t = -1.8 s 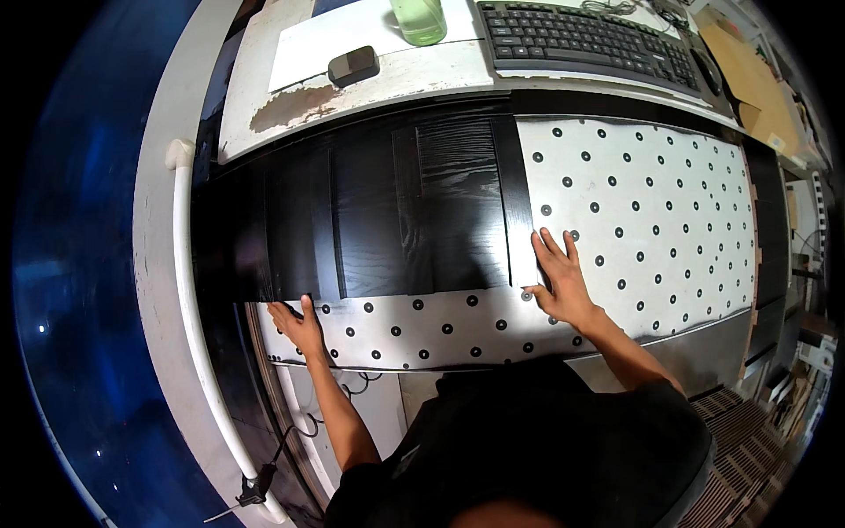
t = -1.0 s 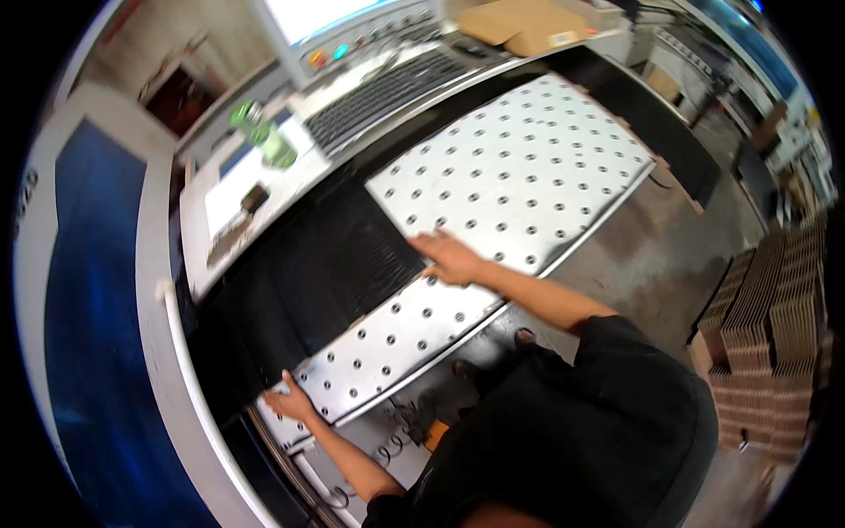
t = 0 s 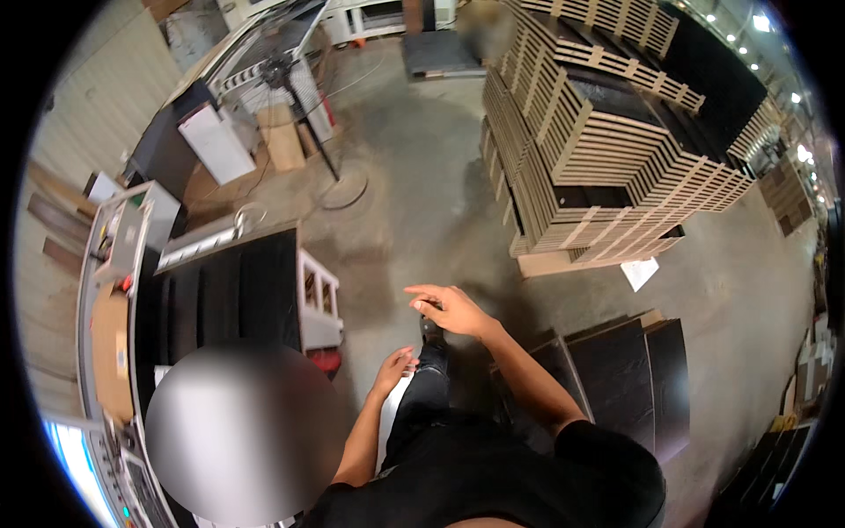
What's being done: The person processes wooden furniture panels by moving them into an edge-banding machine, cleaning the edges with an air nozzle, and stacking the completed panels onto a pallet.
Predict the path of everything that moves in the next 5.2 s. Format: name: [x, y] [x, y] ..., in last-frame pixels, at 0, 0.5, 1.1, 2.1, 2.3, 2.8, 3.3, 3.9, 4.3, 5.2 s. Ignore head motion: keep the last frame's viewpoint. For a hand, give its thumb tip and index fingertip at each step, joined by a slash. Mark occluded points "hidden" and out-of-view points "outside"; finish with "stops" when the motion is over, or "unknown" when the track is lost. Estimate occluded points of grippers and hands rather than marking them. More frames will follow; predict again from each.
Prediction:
left hand: [409, 358]/[411, 353] [402, 245]/[402, 250] [391, 127]/[393, 133] [357, 64]/[358, 67] [344, 45]/[345, 50] outside outside outside [309, 9]/[302, 11] [288, 15]/[280, 17]
right hand: [419, 307]/[410, 293] [529, 363]/[532, 367] [457, 61]/[455, 65] [414, 39]/[414, 43] [390, 5]/[389, 8] [378, 9]/[378, 11] outside outside outside outside

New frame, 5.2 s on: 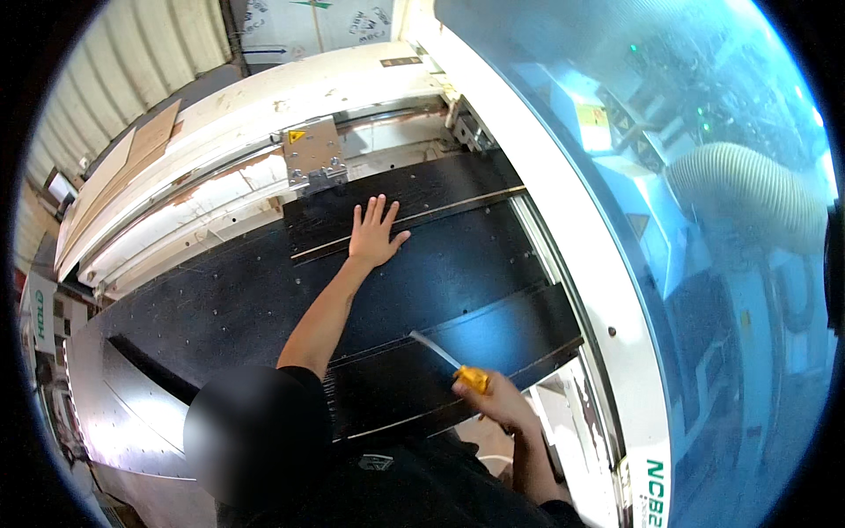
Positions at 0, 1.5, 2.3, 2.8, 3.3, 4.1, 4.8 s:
yellow air nozzle: [473, 379] [319, 482] [583, 405] [576, 426] stops
narrow black wooden panel: [407, 202] [364, 264] [382, 271] [358, 265] [343, 294] [419, 371] [419, 371]
narrow black wooden panel: [156, 413] [156, 413] [156, 413] [156, 413] [156, 413] [167, 446] [159, 429]
left hand: [406, 233]/[394, 202] [322, 318]/[314, 286] [325, 313]/[319, 279] [259, 320]/[221, 305] [238, 334]/[215, 330] [208, 420]/[187, 422] [187, 416]/[168, 413]
right hand: [462, 376]/[468, 376] outside/[422, 497] [576, 401]/[587, 399] [502, 303]/[514, 288] [486, 248]/[504, 248] [339, 450]/[331, 438] [465, 395]/[467, 364]

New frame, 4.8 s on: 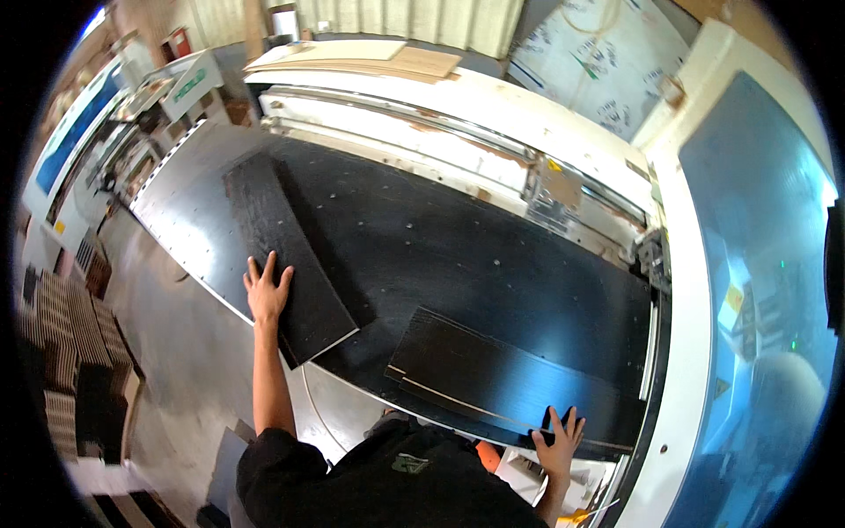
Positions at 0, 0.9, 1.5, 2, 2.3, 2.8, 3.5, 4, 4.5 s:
narrow black wooden panel: [281, 253] [609, 283] [621, 266] [600, 261] [594, 262] [594, 262] [597, 263] [630, 283] [630, 283]
left hand: [290, 271]/[271, 254] [486, 269]/[484, 240] [514, 260]/[515, 242] [520, 263]/[505, 233] [522, 266]/[507, 234] [524, 264]/[509, 233] [515, 263]/[499, 230] [380, 389]/[376, 370] [268, 454]/[263, 442]
right hand: [533, 433]/[551, 411] [583, 298]/[596, 285] [604, 297]/[625, 300] [603, 301]/[634, 304] [605, 302]/[636, 305] [605, 303]/[635, 305] [603, 297]/[628, 300] [496, 369]/[496, 358] [294, 420]/[284, 408]

